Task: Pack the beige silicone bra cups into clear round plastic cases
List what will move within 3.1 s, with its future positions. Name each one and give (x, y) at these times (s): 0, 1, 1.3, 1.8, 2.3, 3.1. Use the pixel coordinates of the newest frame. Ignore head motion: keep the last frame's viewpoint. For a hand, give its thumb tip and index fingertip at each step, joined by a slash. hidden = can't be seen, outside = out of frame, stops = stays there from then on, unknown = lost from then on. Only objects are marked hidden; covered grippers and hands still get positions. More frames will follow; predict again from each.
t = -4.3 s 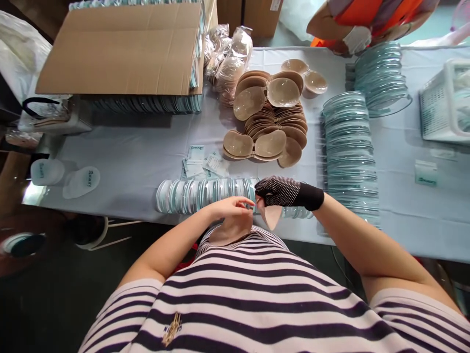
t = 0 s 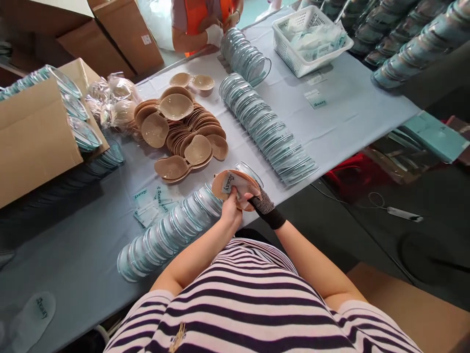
pair of beige silicone bra cups: (235, 188) (259, 197) (258, 191) (256, 186) stops
clear round plastic case: (250, 176) (251, 179) (254, 181) stops
left hand: (233, 185)/(234, 183) (250, 188)/(252, 184) (250, 189)/(253, 172) (250, 191)/(253, 167) (250, 190)/(252, 168) (250, 191)/(252, 175)
right hand: (242, 191)/(242, 179) (270, 207)/(266, 196) (266, 202)/(265, 189) (263, 196)/(263, 194) (256, 194)/(259, 185) (259, 191)/(258, 192)

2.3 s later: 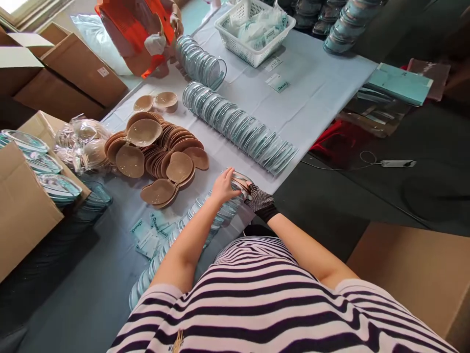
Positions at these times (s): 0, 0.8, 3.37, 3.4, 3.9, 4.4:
pair of beige silicone bra cups: (170, 181) (170, 181) (191, 263) (191, 264) (188, 271) (184, 264)
clear round plastic case: (242, 182) (243, 184) (213, 193) stops
left hand: (239, 192)/(235, 170) (240, 193)/(237, 176) (176, 261)/(181, 260) (177, 262)/(182, 261) (173, 266)/(179, 265) (174, 261)/(183, 260)
right hand: (246, 194)/(247, 184) (250, 190)/(249, 190) (188, 244)/(191, 244) (188, 244)/(191, 244) (185, 253)/(188, 253) (176, 239)/(178, 239)

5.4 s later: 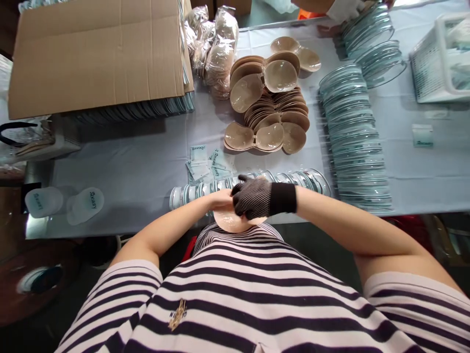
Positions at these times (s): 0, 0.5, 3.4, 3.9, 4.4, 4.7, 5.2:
pair of beige silicone bra cups: (239, 216) (236, 203) (333, 198) (318, 195) (311, 203) (308, 206) (295, 209)
small white and teal sachet: hidden hidden (330, 198) (313, 193) hidden hidden hidden
left hand: (237, 204)/(241, 205) (235, 186)/(241, 181) (317, 187)/(321, 184) (312, 190)/(310, 183) (303, 191)/(302, 191) (294, 197)/(296, 194) (288, 197)/(292, 195)
right hand: (242, 215)/(241, 212) (248, 181)/(244, 180) (393, 235)/(363, 204) unknown

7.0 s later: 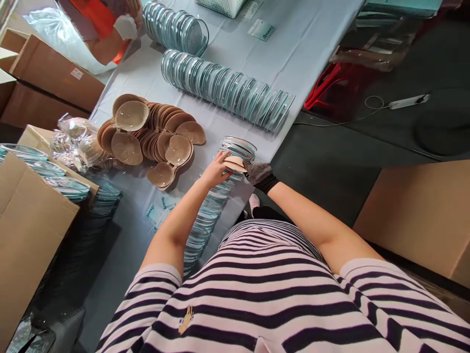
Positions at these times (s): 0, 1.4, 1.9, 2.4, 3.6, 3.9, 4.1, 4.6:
left hand: (229, 173)/(231, 169) (230, 172)/(231, 168) (231, 174)/(233, 172) (231, 174)/(234, 169) (225, 163)/(225, 161) (226, 163)/(225, 161) (226, 163)/(227, 164) (233, 169)/(230, 166)
right hand: (242, 169)/(240, 161) (235, 160)/(235, 156) (243, 166)/(243, 166) (236, 163)/(237, 162) (243, 166)/(243, 167) (241, 170)/(241, 171) stops

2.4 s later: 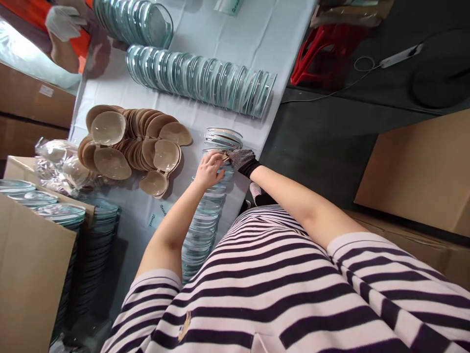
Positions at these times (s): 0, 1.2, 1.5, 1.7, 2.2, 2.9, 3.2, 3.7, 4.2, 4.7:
left hand: (224, 170)/(226, 164) (216, 160)/(215, 158) (216, 160)/(215, 157) (216, 159)/(217, 160) (225, 165)/(222, 162) (227, 164)/(223, 157) (228, 164)/(225, 162) (223, 158)/(218, 150) (226, 160)/(224, 153) (226, 165)/(226, 166)
right hand: (227, 157)/(228, 156) (235, 159)/(235, 160) (233, 164)/(234, 165) (232, 163)/(235, 163) (232, 162)/(232, 164) (231, 160)/(233, 151) (230, 158)/(231, 153) (232, 160)/(233, 156) (235, 161)/(234, 162) (233, 161)/(228, 162)

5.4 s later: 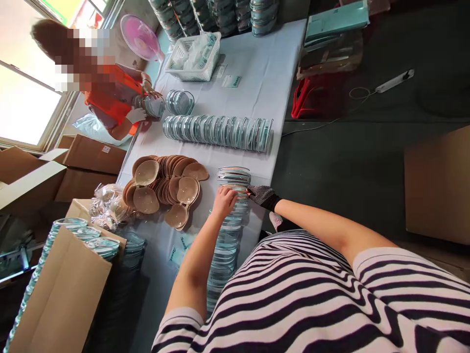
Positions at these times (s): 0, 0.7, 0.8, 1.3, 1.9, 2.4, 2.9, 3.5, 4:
pair of beige silicone bra cups: (182, 203) (182, 203) (182, 203) (181, 205) (192, 196) (191, 198) (178, 233) (225, 269) (247, 264)
left hand: (235, 194)/(236, 192) (223, 210)/(221, 201) (209, 246)/(204, 238) (209, 270)/(203, 260) (192, 265)/(192, 256) (192, 259)/(194, 251) (157, 248)/(160, 245) (211, 256)/(218, 258) (237, 259)/(241, 260)
right hand: (247, 192)/(246, 192) (238, 197)/(235, 182) (230, 200)/(226, 187) (178, 206)/(180, 203) (194, 196)/(190, 193) (192, 198)/(192, 195) (172, 223)/(170, 217) (217, 257)/(223, 253) (236, 254)/(240, 254)

